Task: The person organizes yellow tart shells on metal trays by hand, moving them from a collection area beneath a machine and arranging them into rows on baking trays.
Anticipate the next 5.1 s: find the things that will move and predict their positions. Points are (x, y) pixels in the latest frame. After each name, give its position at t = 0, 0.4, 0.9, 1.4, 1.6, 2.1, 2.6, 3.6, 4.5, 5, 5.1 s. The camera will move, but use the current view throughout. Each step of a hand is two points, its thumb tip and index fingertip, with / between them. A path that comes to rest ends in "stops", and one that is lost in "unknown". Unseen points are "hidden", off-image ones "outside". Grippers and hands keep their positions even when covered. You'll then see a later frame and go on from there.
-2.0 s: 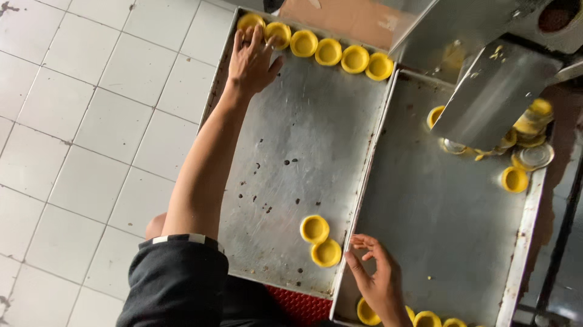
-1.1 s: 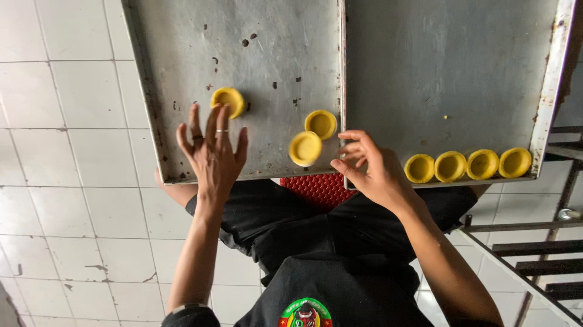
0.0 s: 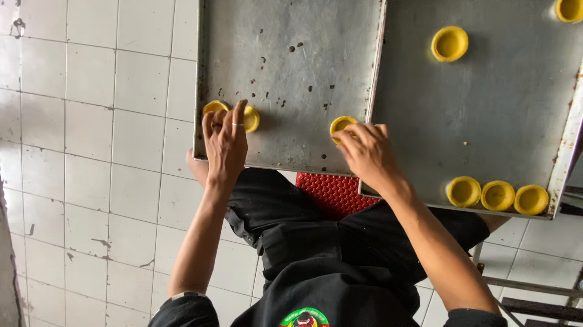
yellow tart shell: (247, 118) (271, 147) (260, 157) (235, 135) (233, 135) (237, 133) (287, 71) hidden outside stops
yellow tart shell: (286, 138) (274, 137) (274, 137) (278, 146) (281, 148) (295, 136) (315, 83) outside stops
yellow tart shell: (344, 130) (350, 143) (481, 100) stops
yellow tart shell: (450, 44) (450, 44) (450, 44) (450, 44) (450, 44) (421, 81) (388, 175) stops
yellow tart shell: hidden hidden (452, 51) (452, 51) (452, 51) (452, 51) (452, 51) (445, 100) (269, 102) stops
yellow tart shell: hidden hidden hidden hidden hidden (462, 14) (462, 14) (462, 14) (422, 100) (324, 118) (324, 118)
left hand: (245, 128)/(245, 106) (259, 156)/(259, 142) (258, 159)/(248, 160) (259, 149)/(252, 133) (280, 149)/(277, 146) (262, 163)/(245, 142) (316, 108)/(313, 83) (195, 100)/(208, 81) (200, 127)/(204, 114) (210, 119)/(201, 120) (204, 118)/(199, 114)
right hand: (338, 149)/(339, 138) (361, 146)/(360, 133) (319, 140)/(317, 129) (279, 144)/(279, 136) (281, 146)/(281, 136) (422, 85)/(427, 73) (477, 37)/(499, 31) (455, 114)/(479, 100) (416, 88)/(429, 84) (232, 122)/(220, 110) (230, 124)/(212, 108)

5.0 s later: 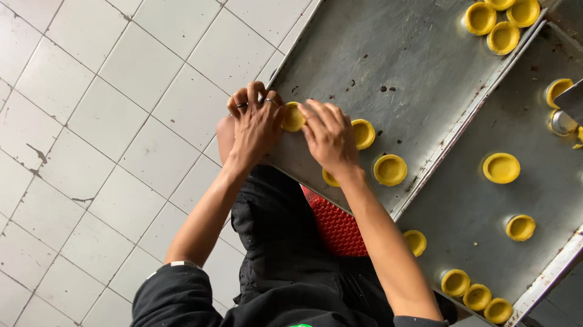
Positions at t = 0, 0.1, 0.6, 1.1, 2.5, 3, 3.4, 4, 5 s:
yellow tart shell: (291, 116) (287, 115) (288, 113) (324, 104) hidden outside stops
yellow tart shell: (361, 134) (361, 134) (361, 134) (362, 130) hidden outside stops
yellow tart shell: (332, 176) (332, 176) (332, 176) (332, 176) (359, 130) (333, 31) outside hidden hidden
yellow tart shell: (390, 169) (390, 169) (390, 169) (390, 169) (390, 169) (397, 39) outside stops
yellow tart shell: (501, 168) (501, 168) (501, 168) (501, 168) (484, 132) (347, 169) (347, 169) (347, 169) (444, 32)
yellow tart shell: hidden hidden (518, 145) (512, 159) hidden (402, 126) (402, 126) (335, 122) (421, 16)
yellow tart shell: hidden hidden hidden hidden (471, 192) (470, 207) (360, 178) (360, 178) (461, 43)
yellow tart shell: hidden hidden hidden hidden hidden (511, 175) (503, 175) (393, 162) (486, 61)
left hand: (283, 112)/(275, 109) (279, 109)/(278, 103) (284, 133)/(275, 100) (339, 164)/(348, 132) (369, 178)/(386, 150) (359, 80)/(366, 46) (411, 7)/outside (339, 174)/(357, 147) (432, 64)/(447, 26)
right hand: (306, 129)/(303, 111) (301, 129)/(295, 105) (306, 135)/(316, 102) (513, 161)/(532, 163) (486, 147)/(496, 144) (471, 218)/(481, 221) (504, 190)/(521, 194) (405, 180)/(409, 170) (454, 61)/(481, 46)

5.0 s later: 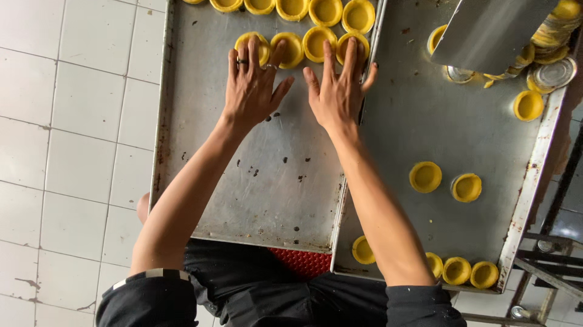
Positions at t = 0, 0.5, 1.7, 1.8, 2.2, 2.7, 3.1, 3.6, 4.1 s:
yellow tart shell: (364, 250) (364, 250) (367, 253) (366, 244) (313, 192) (313, 192) (313, 192) (233, 194) (306, 124)
yellow tart shell: (286, 50) (294, 42) hidden hidden (255, 44) stops
yellow tart shell: (252, 48) (261, 32) hidden hidden hidden hidden hidden hidden hidden
yellow tart shell: (425, 176) (433, 188) (242, 204) (258, 209) (223, 165) (170, 40) (185, 42) stops
yellow tart shell: hidden (434, 139) (434, 139) (256, 220) (248, 167) (215, 40) (220, 45) stops
yellow tart shell: hidden hidden (447, 135) (447, 135) (455, 136) (400, 249) (340, 243) (288, 225) (341, 130)
yellow tart shell: hidden hidden hidden hidden hidden hidden (433, 131) (433, 131) (382, 241)
left hand: (294, 82)/(283, 45) (307, 95)/(300, 58) (259, 225)/(256, 205) (262, 242)/(265, 227) (236, 201)/(243, 175) (233, 65)/(206, 35) (290, 191)/(300, 164) (261, 237)/(259, 201) (340, 163)/(334, 138)
right hand: (309, 74)/(330, 46) (428, 195)/(448, 189) (375, 261)/(384, 254) (373, 256)/(382, 246) (418, 158)/(441, 141) (399, 254)/(422, 244) (360, 250)/(368, 231) (402, 162)/(430, 139) (384, 250)/(403, 242)

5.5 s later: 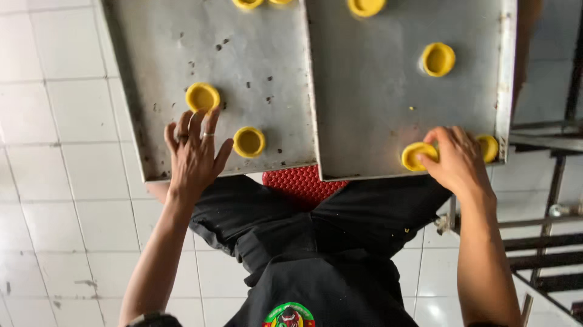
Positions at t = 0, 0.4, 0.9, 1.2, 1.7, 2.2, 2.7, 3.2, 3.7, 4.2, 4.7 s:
yellow tart shell: (419, 156) (294, 126) (294, 126) (294, 126) (294, 126) (294, 126) (177, 72) outside outside stops
yellow tart shell: (202, 97) (176, 116) (214, 99) (188, 5) outside stops
yellow tart shell: (249, 142) (249, 142) (239, 90) (222, 4) outside stops
yellow tart shell: (366, 4) (366, 4) (314, 128) (255, 158) (253, 154) (165, 135) (132, 73) outside outside stops
yellow tart shell: hidden hidden (379, 108) (377, 121) (377, 150) (278, 127) (274, 128) (274, 128) (223, 132) (260, 37) (258, 26)
yellow tart shell: hidden hidden hidden hidden hidden (371, 84) (384, 107) (272, 127) (288, 91) (292, 49) (291, 26)
yellow tart shell: hidden hidden hidden hidden hidden hidden hidden (358, 29) (358, 29) (358, 29) (362, 57)
left hand: (234, 142)/(217, 113) (206, 139)/(178, 114) (239, 121)/(228, 90) (234, 27)/outside (261, 132)/(258, 121) (183, 158)/(174, 143) (181, 99)/(160, 76) (172, 43)/(152, 14) (253, 180)/(243, 143) (301, 86)/(287, 61) (307, 69)/(296, 39)
right hand: (422, 162)/(431, 149) (368, 84)/(377, 76) (330, 127)/(338, 118) (363, 118)/(369, 108) (374, 149)/(392, 137) (278, 134)/(284, 117) (384, 116)/(403, 103) (282, 160)/(286, 138) (326, 72)/(334, 55) (371, 83)/(387, 67) (354, 68)/(366, 57)

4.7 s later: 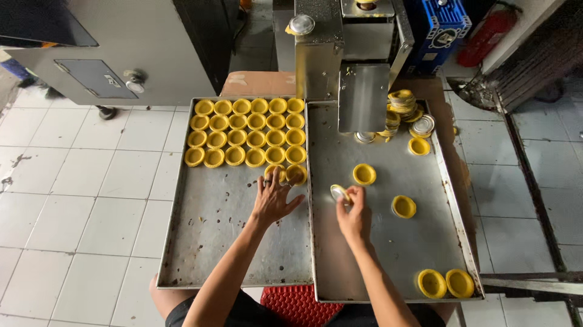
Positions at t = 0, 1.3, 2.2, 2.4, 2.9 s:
yellow tart shell: (432, 283) (409, 277) (337, 224) stops
yellow tart shell: (459, 283) (459, 283) (374, 269) (319, 252) (320, 249)
yellow tart shell: (340, 193) (246, 221) (232, 180) (234, 174) (236, 175)
yellow tart shell: (364, 174) (364, 174) (253, 179) (255, 175) (256, 174)
left hand: (305, 201)/(298, 182) (245, 239)/(248, 227) (262, 197)/(255, 184) (262, 198)/(255, 184) (323, 258)/(309, 245)
right hand: (338, 202)/(345, 195) (407, 278)/(416, 272) (386, 268)/(386, 255) (347, 225)/(358, 215) (332, 182)/(345, 178)

